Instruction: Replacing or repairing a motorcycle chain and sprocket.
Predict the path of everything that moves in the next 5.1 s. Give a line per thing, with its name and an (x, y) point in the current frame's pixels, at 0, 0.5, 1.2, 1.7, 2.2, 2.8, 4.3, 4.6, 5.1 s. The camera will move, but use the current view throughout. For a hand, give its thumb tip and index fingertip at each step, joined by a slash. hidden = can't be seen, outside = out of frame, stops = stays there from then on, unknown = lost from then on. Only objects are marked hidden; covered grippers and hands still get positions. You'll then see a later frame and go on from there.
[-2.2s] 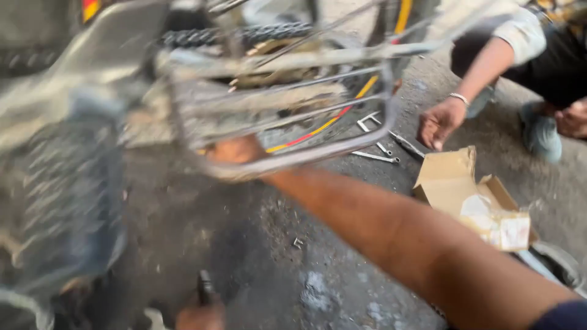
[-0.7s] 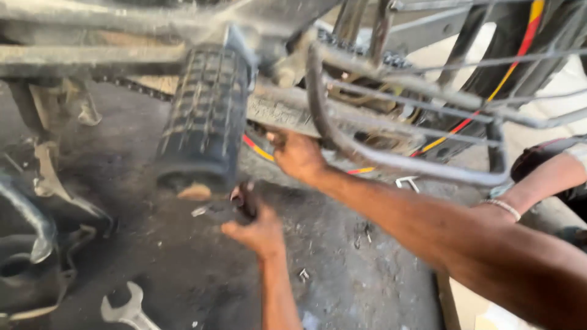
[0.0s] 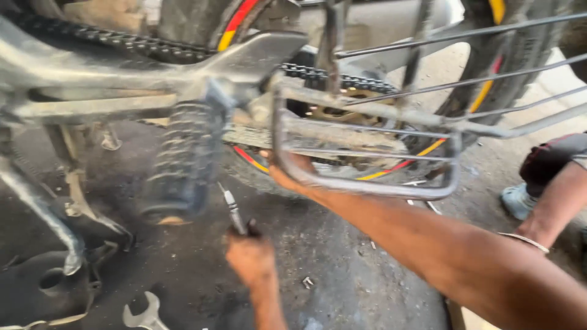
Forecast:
pliers with one red handle: (238, 220) (248, 226) (263, 233) (263, 233) (263, 233) (263, 233) (211, 211) (215, 208) (229, 209)
black motorcycle drive chain: (298, 72) (273, 79) (314, 87) (304, 78) (301, 72) (291, 85) (304, 78) (301, 80) (297, 80)
left hand: (250, 218)/(242, 222) (251, 147)/(241, 146) (258, 139)/(257, 149) (248, 138)/(247, 143) (248, 134)/(247, 133) (221, 211)/(217, 208) (208, 235)/(216, 210) (218, 220)/(224, 196) (233, 216)/(233, 211)
right hand: (258, 161)/(257, 156) (266, 159)/(269, 151) (273, 162)/(274, 159) (263, 157)/(262, 145) (266, 143)/(267, 124) (256, 141)/(258, 125) (267, 132)/(266, 122) (263, 134)/(263, 126) (246, 140)/(251, 125)

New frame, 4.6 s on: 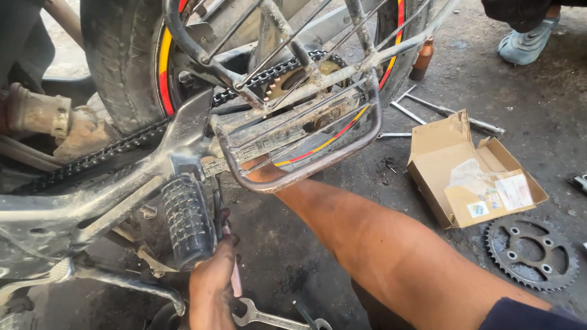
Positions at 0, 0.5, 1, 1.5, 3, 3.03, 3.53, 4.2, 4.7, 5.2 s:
pliers with one red handle: (224, 231) (244, 219) (280, 250) (275, 278) (285, 262) stops
black motorcycle drive chain: (225, 95) (228, 91) (238, 101) (242, 87) (266, 84) (266, 86) (246, 92) (223, 97) (220, 93) (231, 93)
left hand: (233, 236)/(229, 217) (250, 222)/(251, 216) (294, 259)/(276, 241) (284, 280)/(274, 265) (175, 197)/(162, 197) (177, 196)/(165, 197) (191, 196)/(183, 195) (197, 171)/(193, 170) (196, 190)/(188, 192) (191, 195)/(182, 198)
right hand: (226, 155)/(224, 149) (223, 163)/(220, 149) (231, 170)/(226, 162) (246, 182)/(234, 181) (243, 165)/(238, 158) (244, 164)/(239, 157) (238, 162)/(239, 149) (215, 151)/(214, 134) (221, 148)/(216, 138) (249, 146)/(243, 142)

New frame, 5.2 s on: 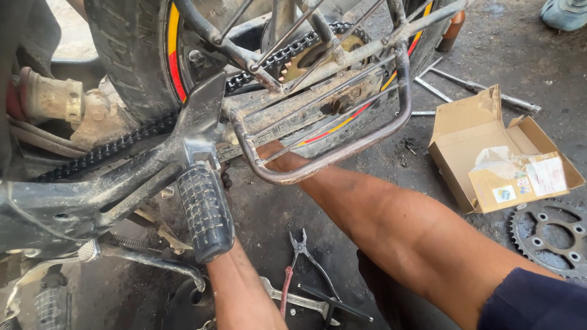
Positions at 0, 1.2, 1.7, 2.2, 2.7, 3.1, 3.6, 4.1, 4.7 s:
black motorcycle drive chain: (238, 82) (269, 82) (284, 82) (263, 97) (240, 93) (239, 94) (243, 92) (244, 96) (242, 97)
left hand: (199, 193)/(190, 197) (208, 205)/(205, 199) (234, 194)/(227, 195) (262, 184)/(265, 194) (261, 176)/(261, 189) (257, 172)/(258, 179) (262, 176)/(262, 182) stops
right hand: (259, 138)/(252, 134) (320, 136)/(316, 128) (450, 92)/(451, 94) (312, 168)/(299, 152) (287, 170)/(269, 163) (264, 166)/(262, 155) (272, 170)/(268, 162) (268, 171)/(266, 154) (268, 170)/(266, 156)

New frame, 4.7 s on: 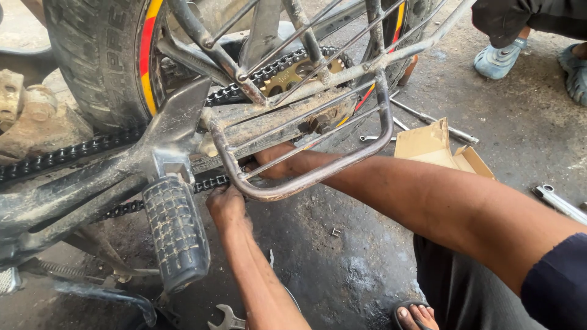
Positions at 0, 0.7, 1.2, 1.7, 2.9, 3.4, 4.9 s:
pliers with one red handle: (277, 279) (277, 279) (277, 279) (277, 279) (288, 273) (261, 302) (261, 302)
black motorcycle drive chain: (223, 94) (217, 95) (218, 97) (226, 87) (225, 83) (209, 89) (191, 100)
left hand: (239, 181)/(238, 182) (235, 178)/(235, 183) (234, 177)/(233, 174) (239, 175)/(242, 174) (271, 236)/(262, 231) (268, 238)/(258, 239) (242, 183)/(242, 180)
right hand: (247, 170)/(244, 156) (246, 167)/(249, 159) (254, 169)/(247, 153) (258, 168)/(249, 161) (270, 155)/(255, 140) (268, 147)/(262, 136) (255, 172)/(245, 155)

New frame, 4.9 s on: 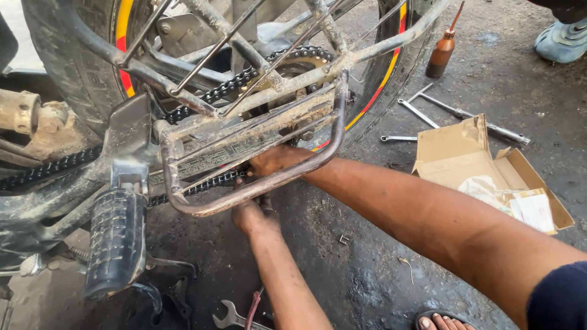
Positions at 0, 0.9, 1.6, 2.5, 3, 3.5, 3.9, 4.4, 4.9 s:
black motorcycle drive chain: (188, 110) (189, 109) (183, 113) (182, 115) (186, 112) (186, 116) (181, 116) stops
left hand: (237, 181)/(241, 178) (238, 183)/(239, 180) (235, 184)/(237, 181) (224, 194)/(211, 186) (232, 186)/(228, 175) (234, 194)/(227, 172) (235, 194)/(228, 169) (237, 194)/(229, 171) (232, 193)/(228, 170)
right hand: (249, 172)/(241, 156) (249, 172)/(242, 150) (246, 179)/(232, 148) (250, 184)/(236, 156) (245, 178)/(236, 158) (246, 181)/(234, 162) (241, 166)/(229, 154) (246, 180)/(237, 164) (248, 180)/(241, 164)

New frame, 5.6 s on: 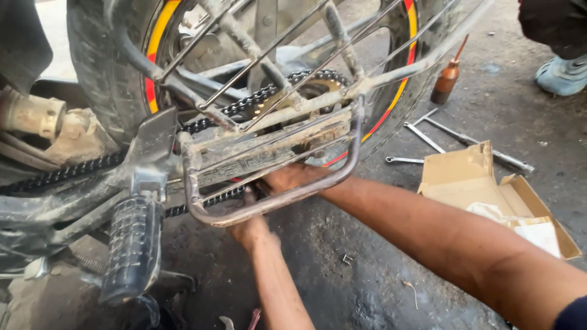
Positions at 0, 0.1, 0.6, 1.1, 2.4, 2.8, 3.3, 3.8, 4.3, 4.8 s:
black motorcycle drive chain: (202, 124) (200, 121) (200, 125) (182, 123) (223, 100) (210, 103) (214, 102) (211, 104) (217, 106) (235, 102)
left hand: (246, 189)/(237, 188) (249, 189)/(240, 189) (245, 186)/(249, 183) (240, 174)/(249, 172) (236, 184)/(239, 176) (231, 179)/(235, 175) (227, 185)/(234, 178) (231, 198)/(234, 189) (217, 215)/(216, 210) (219, 191)/(225, 185)
right hand: (258, 185)/(241, 162) (258, 181)/(247, 160) (254, 178)/(241, 159) (260, 184)/(250, 163) (247, 173)/(250, 155) (240, 184)/(243, 162) (237, 182)/(240, 167) (241, 180)/(237, 161) (242, 181)/(242, 170) (243, 185)/(251, 177)

